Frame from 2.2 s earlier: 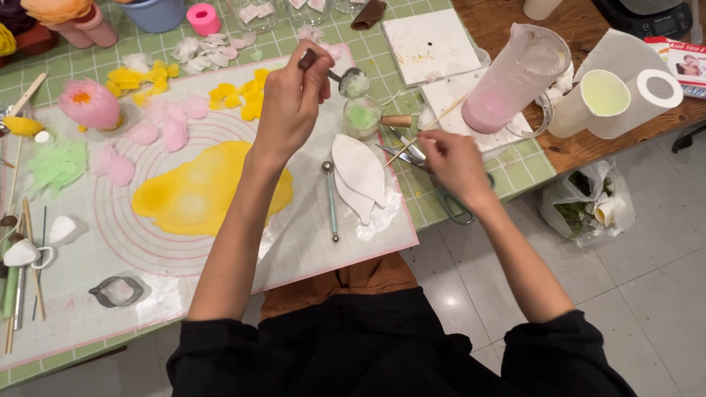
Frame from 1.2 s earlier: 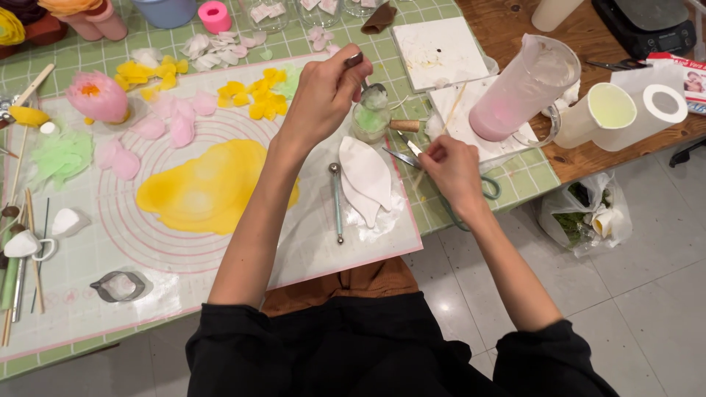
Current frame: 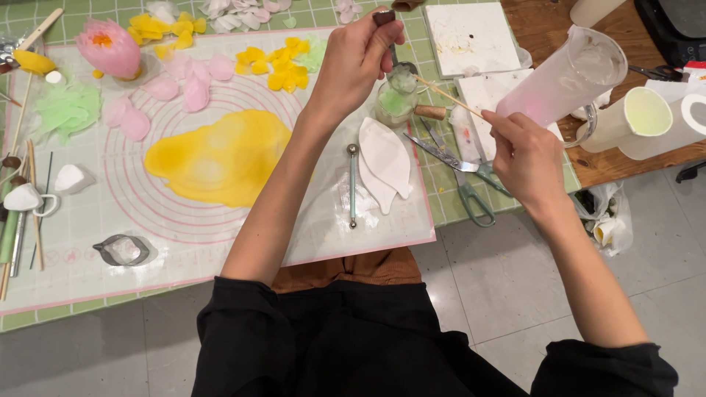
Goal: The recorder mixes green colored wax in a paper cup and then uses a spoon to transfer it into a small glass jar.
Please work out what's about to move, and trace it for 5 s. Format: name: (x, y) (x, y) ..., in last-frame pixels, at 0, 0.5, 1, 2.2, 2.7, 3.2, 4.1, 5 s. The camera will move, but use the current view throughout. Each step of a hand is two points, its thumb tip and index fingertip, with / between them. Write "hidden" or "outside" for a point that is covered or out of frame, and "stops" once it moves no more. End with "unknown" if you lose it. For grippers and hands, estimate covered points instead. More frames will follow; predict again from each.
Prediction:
metal spoon: (394, 56) (394, 55) (400, 64) (397, 65) (397, 69) (390, 65) (400, 57) (422, 45)
thin wooden stick: (456, 100) (447, 92) (446, 101) (448, 103) (454, 94) (448, 104) (448, 81) (454, 75)
small glass jar with wooden handle: (395, 103) (395, 103) (395, 103) (395, 103) (395, 103) (395, 103) (398, 88) (402, 90)
left hand: (397, 21)/(398, 41) (400, 20)/(397, 40) (406, 36)/(404, 49) (398, 44)/(396, 57) (396, 49)/(394, 61) (381, 46)/(389, 58) (393, 49)/(396, 51) (435, 32)/(434, 31)
right hand: (500, 133)/(485, 115) (488, 121)/(473, 102) (490, 118)/(464, 105) (496, 124)/(473, 110) (500, 113)/(475, 97) (493, 126)/(469, 110) (500, 109)/(481, 94) (492, 93)/(470, 78)

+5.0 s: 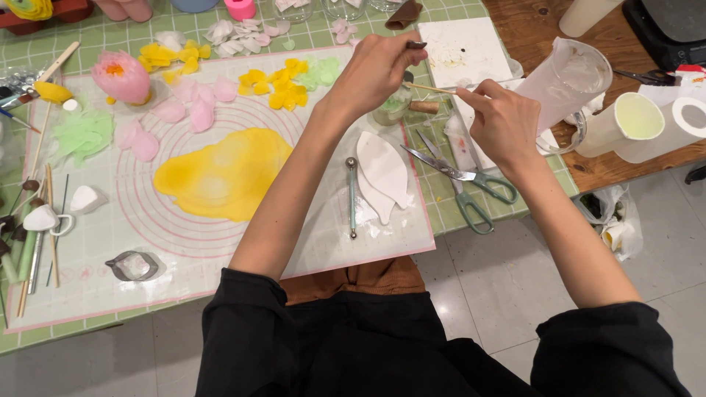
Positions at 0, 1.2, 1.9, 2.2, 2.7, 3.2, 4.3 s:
metal spoon: (408, 64) (389, 60) (394, 63) (383, 69) (371, 51) (378, 50) (385, 49)
thin wooden stick: (441, 90) (434, 106) (446, 94) (466, 87) (419, 115) (409, 125) (415, 125)
left hand: (419, 52)/(418, 51) (389, 41)/(389, 41) (398, 49)/(395, 35) (384, 52)/(380, 60) (373, 31)/(372, 41) (384, 31)/(381, 38) (392, 32)/(387, 36)
right hand: (479, 106)/(457, 92) (469, 115)/(449, 106) (470, 96)/(459, 93) (500, 95)/(483, 88) (447, 151)/(433, 126) (425, 156)/(417, 131) (432, 153)/(420, 128)

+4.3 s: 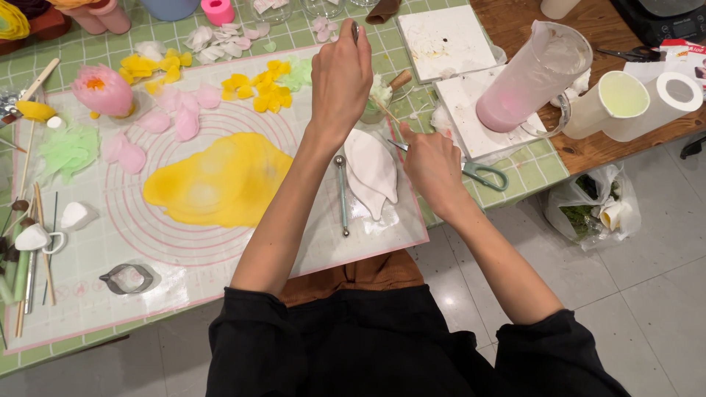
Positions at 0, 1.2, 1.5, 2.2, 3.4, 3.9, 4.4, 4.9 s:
metal spoon: (359, 46) (367, 67) (375, 92) (355, 55) (356, 58) stops
thin wooden stick: (396, 120) (397, 111) (406, 110) (403, 78) (405, 90) (404, 95) stops
small glass jar with wooden handle: (376, 99) (368, 108) stops
left hand: (363, 29)/(359, 34) (379, 71)/(364, 69) (387, 97)/(373, 89) (370, 35)/(357, 39) (372, 38)/(361, 42) (364, 38)/(356, 45) (365, 41)/(356, 46) (359, 42)/(352, 47)
right hand: (416, 147)/(402, 123) (425, 120)/(409, 112) (431, 115)/(415, 108) (442, 85)/(423, 83) (454, 100)/(425, 95) (447, 123)/(425, 98) (451, 103)/(423, 96) (447, 112)/(419, 101)

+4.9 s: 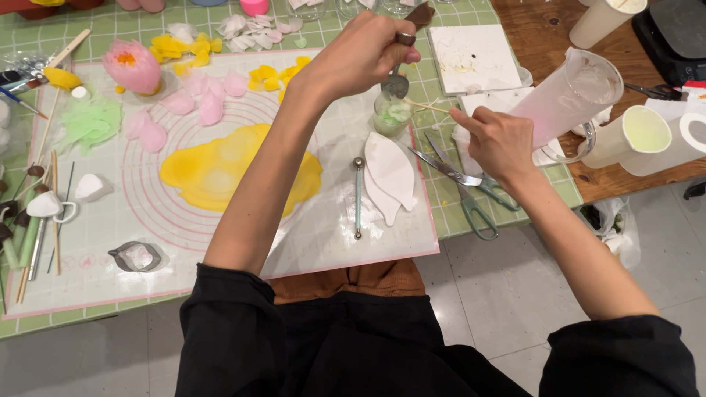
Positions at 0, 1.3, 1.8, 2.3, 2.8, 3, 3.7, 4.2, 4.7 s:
metal spoon: (397, 66) (392, 59) (374, 94) (383, 96) (372, 98) (371, 96) (372, 94) (362, 79) (379, 110)
thin wooden stick: (435, 108) (443, 90) (446, 116) (426, 128) (428, 129) (428, 127) (423, 129) (428, 124) (442, 121)
left hand: (408, 47)/(400, 52) (383, 42)/(384, 47) (362, 82)/(364, 93) (377, 82)/(375, 97) (359, 78)/(363, 94) (357, 72)/(360, 89) (358, 73)/(361, 91) (348, 53)/(350, 73) (367, 104)/(370, 112)
right hand: (478, 127)/(452, 113) (479, 89)/(472, 94) (475, 137)/(459, 121) (458, 160)/(445, 139) (458, 162)/(444, 137) (458, 160)/(445, 135) (450, 167)/(439, 141) (455, 155)/(444, 133) (463, 127)/(465, 131)

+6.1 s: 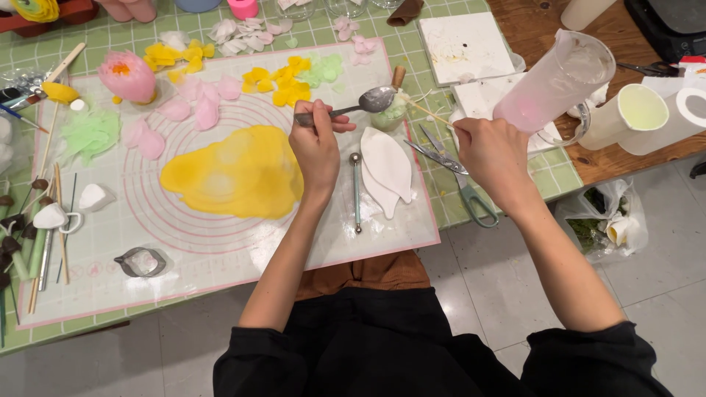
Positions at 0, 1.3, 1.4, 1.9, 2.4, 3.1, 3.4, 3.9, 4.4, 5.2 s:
metal spoon: (345, 110) (385, 110) (387, 112) (383, 111) (357, 111) (329, 87) (380, 108) (391, 123) (371, 114) (386, 121)
left hand: (320, 103)/(329, 116) (383, 115)/(379, 114) (391, 124)/(386, 123) (388, 127)/(382, 124) (341, 114)/(348, 117) (318, 71)/(324, 94) (372, 127)/(372, 125) (396, 153)/(388, 146) (370, 128)/(368, 123) (389, 147)/(384, 139)
right hand: (459, 127)/(457, 125) (453, 117)/(444, 112) (452, 115)/(444, 113) (465, 115)/(460, 111) (464, 116)/(458, 114) (452, 120)/(448, 121) (454, 113)/(453, 114) (449, 120)/(446, 120) (463, 121)/(456, 118) (455, 119)/(450, 116)

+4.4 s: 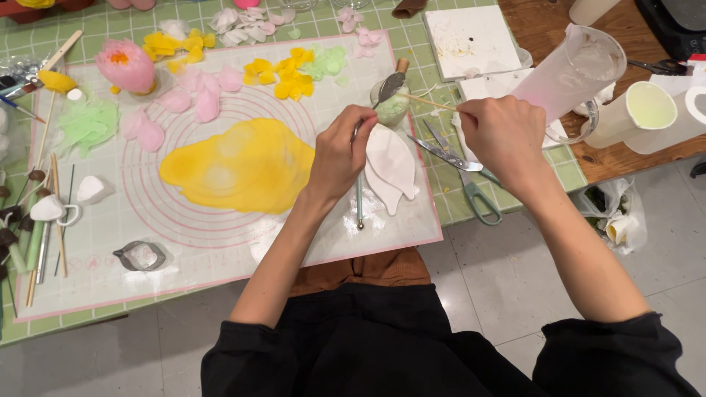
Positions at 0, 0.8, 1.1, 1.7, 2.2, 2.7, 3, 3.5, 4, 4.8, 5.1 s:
metal spoon: (374, 107) (389, 115) (380, 112) (348, 115) (351, 122) (350, 121) (349, 123) (336, 120) (344, 117) (348, 119) (351, 120)
thin wooden stick: (435, 104) (432, 103) (434, 102) (419, 96) (409, 114) (409, 117) (408, 118) (416, 117) (408, 100) (411, 101) (404, 102)
left hand: (372, 122)/(371, 116) (392, 142)/(387, 133) (380, 138)/(377, 130) (323, 120)/(333, 121) (326, 128)/(336, 131) (324, 130)/(334, 132) (323, 132)/(333, 134) (303, 131)/(314, 132) (307, 127)/(319, 131) (311, 123)/(330, 131) (310, 124)/(332, 134)
right hand: (467, 115)/(460, 112) (459, 114)/(454, 110) (467, 112)/(458, 109) (458, 130)/(442, 106) (439, 152)/(425, 130) (433, 158)/(421, 132) (432, 156)/(422, 130) (441, 146)/(430, 126) (436, 146)/(426, 116) (434, 148)/(427, 117) (424, 149)/(419, 119)

